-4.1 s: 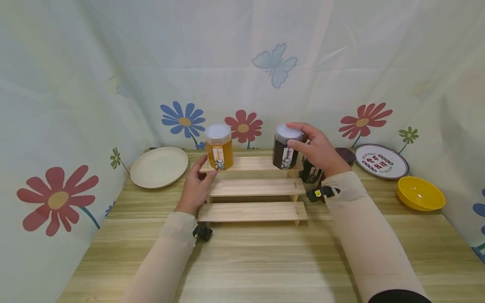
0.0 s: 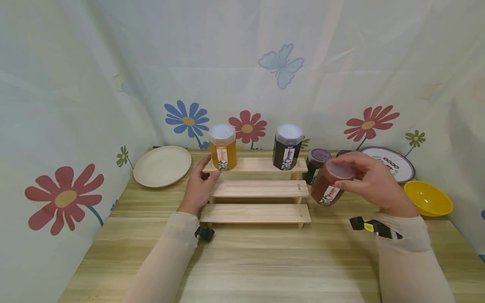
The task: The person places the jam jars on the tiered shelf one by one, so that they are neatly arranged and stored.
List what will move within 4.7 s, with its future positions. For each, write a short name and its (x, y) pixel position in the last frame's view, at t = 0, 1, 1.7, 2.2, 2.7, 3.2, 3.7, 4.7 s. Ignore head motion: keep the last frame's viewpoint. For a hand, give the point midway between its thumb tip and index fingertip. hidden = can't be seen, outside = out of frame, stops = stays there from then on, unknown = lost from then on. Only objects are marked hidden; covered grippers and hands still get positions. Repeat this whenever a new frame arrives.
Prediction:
red jam jar: (331, 183) (310, 180) (303, 179) (294, 179) (292, 179) (292, 180) (286, 180) (273, 179)
right hand: (325, 173) (303, 170) (296, 167) (288, 168) (286, 168) (285, 169) (279, 169) (266, 169)

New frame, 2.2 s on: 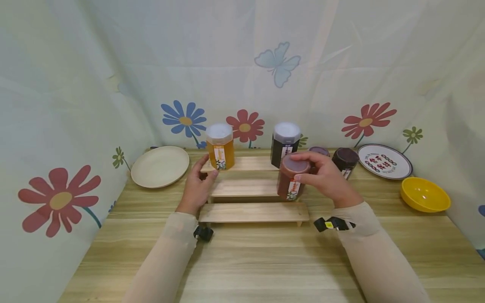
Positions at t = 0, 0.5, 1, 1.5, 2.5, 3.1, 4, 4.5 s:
red jam jar: (293, 178) (290, 177) (290, 178) (285, 178) (272, 178) (264, 177) (256, 176) (253, 175)
right hand: (287, 167) (285, 167) (284, 167) (278, 168) (264, 168) (257, 167) (248, 165) (245, 164)

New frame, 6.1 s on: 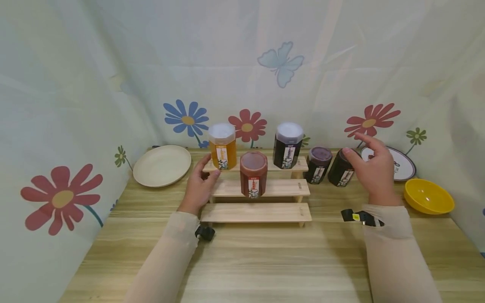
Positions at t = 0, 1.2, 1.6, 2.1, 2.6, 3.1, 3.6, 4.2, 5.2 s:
dark jam jar with dark purple lid: (343, 167) (343, 168) (344, 168) (346, 170) (346, 171) (347, 173) (346, 182) (322, 206) (313, 209)
right hand: (342, 140) (339, 155) (340, 155) (340, 156) (339, 157) (338, 157) (333, 168) (311, 194) (303, 200)

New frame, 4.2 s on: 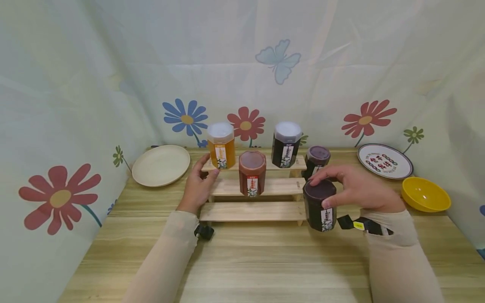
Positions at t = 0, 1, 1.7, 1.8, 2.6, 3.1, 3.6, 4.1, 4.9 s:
dark jam jar with dark purple lid: (320, 205) (310, 208) (304, 204) (304, 203) (288, 200) (281, 203) (275, 206) (274, 206) (269, 211)
right hand: (309, 192) (301, 199) (299, 198) (298, 198) (280, 193) (271, 194) (265, 197) (263, 197) (258, 203)

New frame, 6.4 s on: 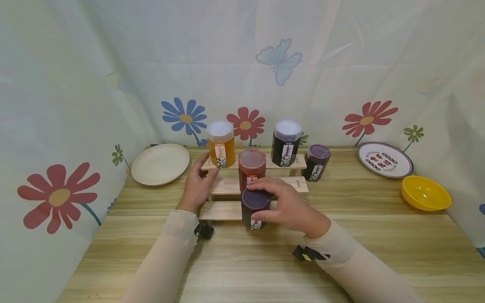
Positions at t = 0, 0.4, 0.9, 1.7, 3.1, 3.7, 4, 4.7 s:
dark jam jar with dark purple lid: (255, 209) (253, 209) (246, 209) (244, 209) (238, 207) (232, 205) (229, 204) (223, 201)
right hand: (244, 201) (242, 201) (235, 201) (234, 202) (227, 200) (221, 198) (218, 196) (211, 191)

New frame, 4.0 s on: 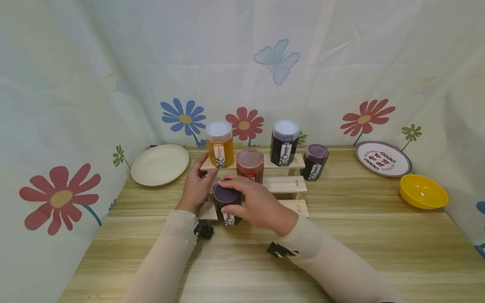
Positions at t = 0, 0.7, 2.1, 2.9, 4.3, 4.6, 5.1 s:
right hand: (217, 195) (210, 191) (286, 157) (307, 153) (309, 157) stops

